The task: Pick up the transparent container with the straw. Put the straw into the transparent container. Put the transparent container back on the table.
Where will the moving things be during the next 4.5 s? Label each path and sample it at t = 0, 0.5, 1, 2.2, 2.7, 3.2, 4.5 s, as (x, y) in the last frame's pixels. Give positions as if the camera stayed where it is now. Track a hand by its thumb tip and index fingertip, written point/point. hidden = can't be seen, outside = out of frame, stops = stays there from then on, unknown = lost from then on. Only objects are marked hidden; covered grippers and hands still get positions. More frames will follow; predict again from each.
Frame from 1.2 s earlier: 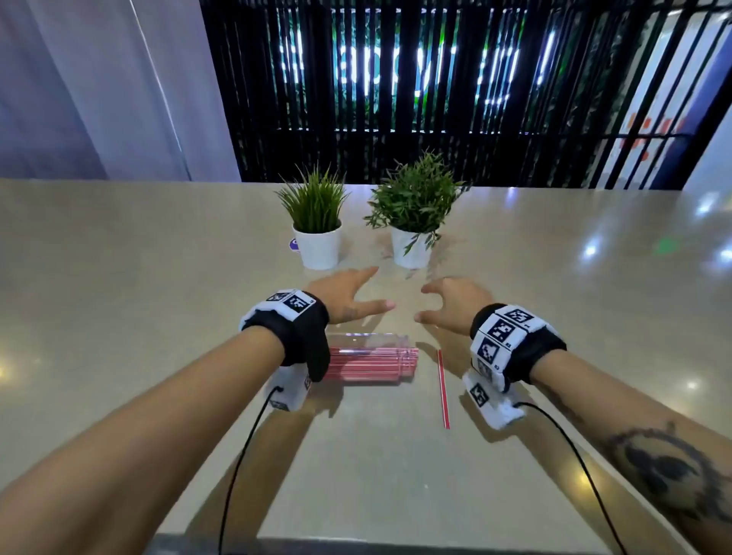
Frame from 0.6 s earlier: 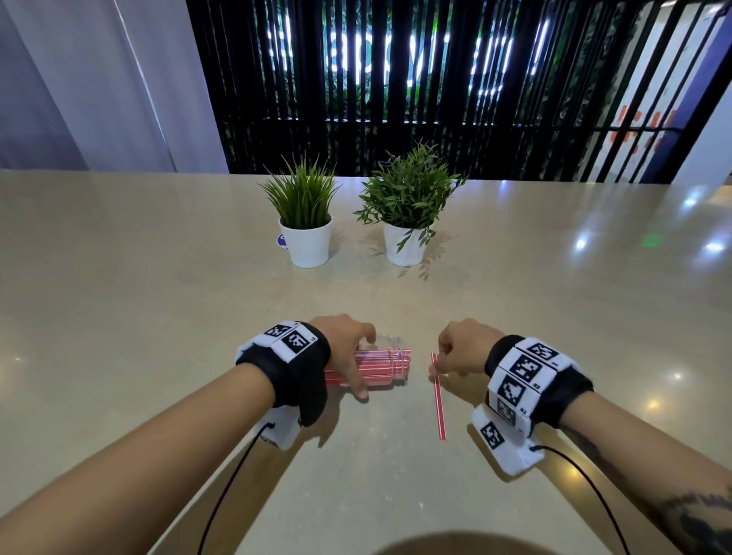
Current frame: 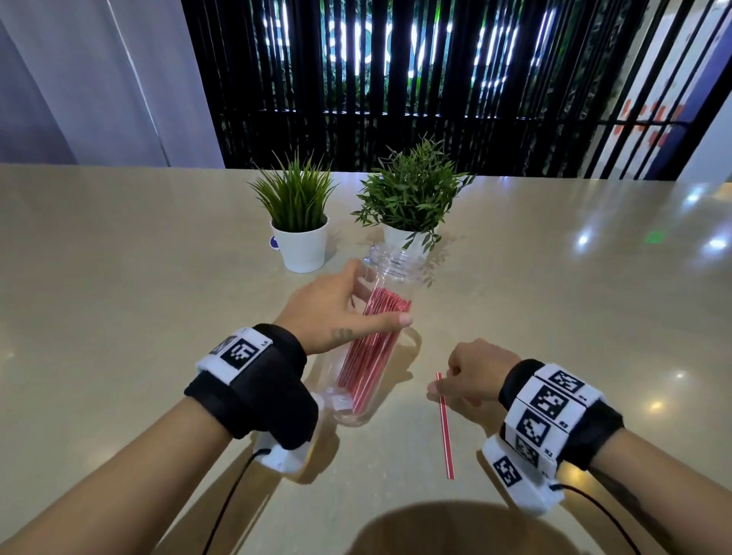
transparent container with red straws: (373, 339) (381, 315) (370, 319) (377, 337) (377, 328) (377, 317) (355, 237)
single red and white striped straw: (445, 425) (445, 427) (459, 405) (397, 178) (381, 274) hidden hidden
left hand: (414, 316)/(380, 282) (403, 291)/(373, 261) (387, 303)/(360, 269) (384, 298)/(378, 282) (379, 287)/(374, 270) (380, 279)/(371, 259) (361, 235)/(342, 218)
right hand: (426, 386)/(459, 393) (432, 399)/(445, 380) (449, 391)/(445, 384) (396, 148)/(402, 104) (369, 173)/(376, 176) (396, 260)/(399, 227) (363, 246)/(362, 222)

